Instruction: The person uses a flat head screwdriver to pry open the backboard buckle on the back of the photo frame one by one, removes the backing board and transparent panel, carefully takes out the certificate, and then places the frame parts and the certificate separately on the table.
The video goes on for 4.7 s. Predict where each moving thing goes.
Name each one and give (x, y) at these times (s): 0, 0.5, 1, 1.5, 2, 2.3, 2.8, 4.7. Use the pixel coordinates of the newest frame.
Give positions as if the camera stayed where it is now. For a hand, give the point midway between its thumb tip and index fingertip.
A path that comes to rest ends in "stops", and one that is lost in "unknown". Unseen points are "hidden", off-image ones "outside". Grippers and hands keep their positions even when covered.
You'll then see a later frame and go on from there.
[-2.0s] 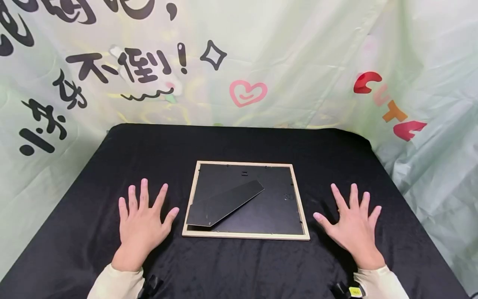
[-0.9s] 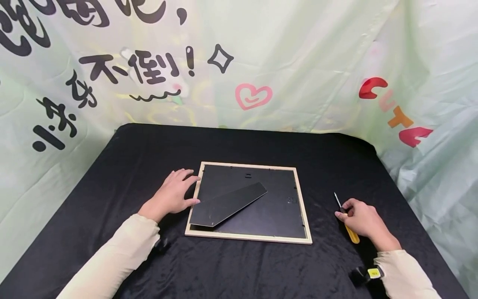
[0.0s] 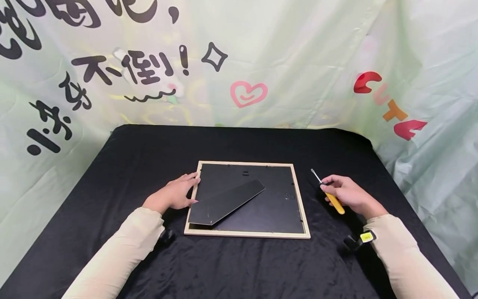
yellow-handled flat head screwdriver: (328, 192) (317, 184) (299, 178) (278, 172) (262, 170) (253, 168) (247, 167) (247, 159)
right hand: (326, 187) (317, 180) (298, 173) (277, 169) (261, 168) (255, 168) (249, 170) (250, 163)

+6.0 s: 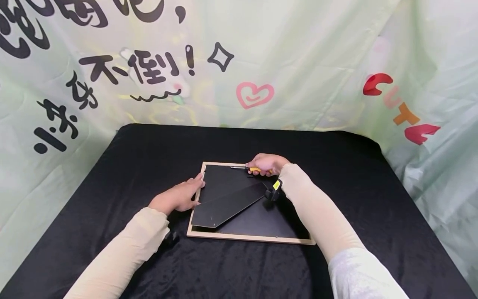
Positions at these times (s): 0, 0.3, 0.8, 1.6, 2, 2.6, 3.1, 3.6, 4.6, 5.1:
yellow-handled flat head screwdriver: (252, 169) (251, 169) (252, 169) (253, 170) (253, 169) (250, 169) (250, 168) (250, 168) (250, 168) (263, 164)
right hand: (252, 171) (252, 170) (251, 169) (252, 172) (253, 171) (250, 170) (250, 169) (249, 169) (250, 170) (261, 164)

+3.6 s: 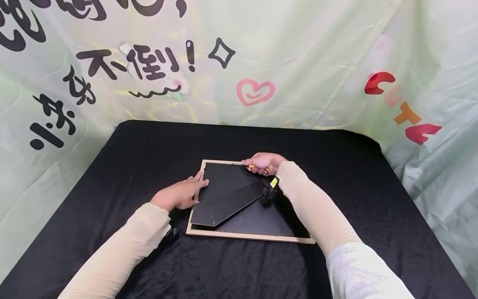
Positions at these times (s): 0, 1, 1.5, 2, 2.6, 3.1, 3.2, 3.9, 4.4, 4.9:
yellow-handled flat head screwdriver: (250, 166) (250, 166) (263, 162) (287, 166) (293, 174) (292, 172) stops
right hand: (250, 167) (250, 168) (262, 163) (285, 166) (293, 177) (294, 175) stops

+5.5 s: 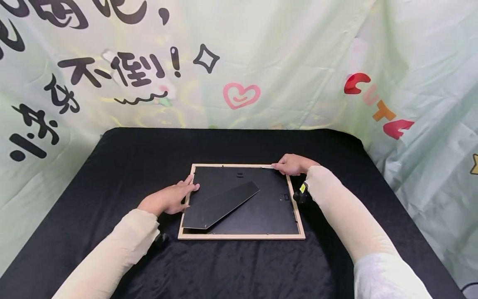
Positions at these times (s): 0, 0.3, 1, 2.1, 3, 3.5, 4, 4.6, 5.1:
yellow-handled flat head screwdriver: (279, 169) (279, 169) (276, 168) (278, 170) (279, 168) (279, 169) (282, 170) (271, 176) (245, 175)
right hand: (284, 170) (283, 171) (281, 171) (280, 171) (280, 168) (278, 169) (278, 169) (267, 174) (242, 176)

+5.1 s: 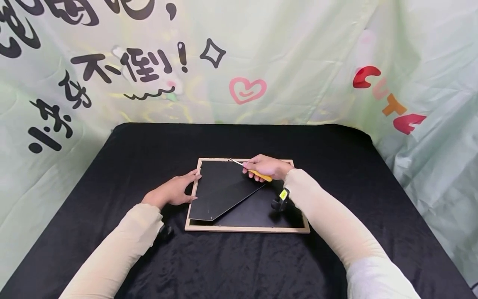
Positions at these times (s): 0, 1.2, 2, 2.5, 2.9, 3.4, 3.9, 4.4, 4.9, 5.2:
yellow-handled flat head screwdriver: (251, 170) (224, 171) (221, 170) (220, 169) (220, 169) (220, 169) (219, 169) (219, 169) (207, 169) (215, 170)
right hand: (248, 171) (222, 173) (219, 171) (219, 171) (219, 170) (219, 170) (219, 170) (218, 170) (208, 171) (212, 170)

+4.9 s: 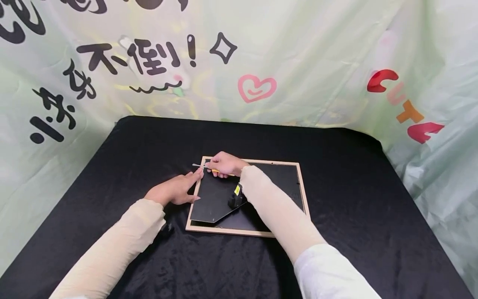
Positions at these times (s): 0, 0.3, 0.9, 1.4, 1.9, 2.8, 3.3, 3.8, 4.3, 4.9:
yellow-handled flat head screwdriver: (211, 169) (219, 170) (225, 169) (224, 168) (224, 169) (250, 169) (281, 170) (299, 180) (311, 187) (313, 180)
right hand: (212, 170) (217, 169) (223, 170) (223, 169) (223, 169) (247, 168) (278, 168) (296, 177) (309, 187) (311, 180)

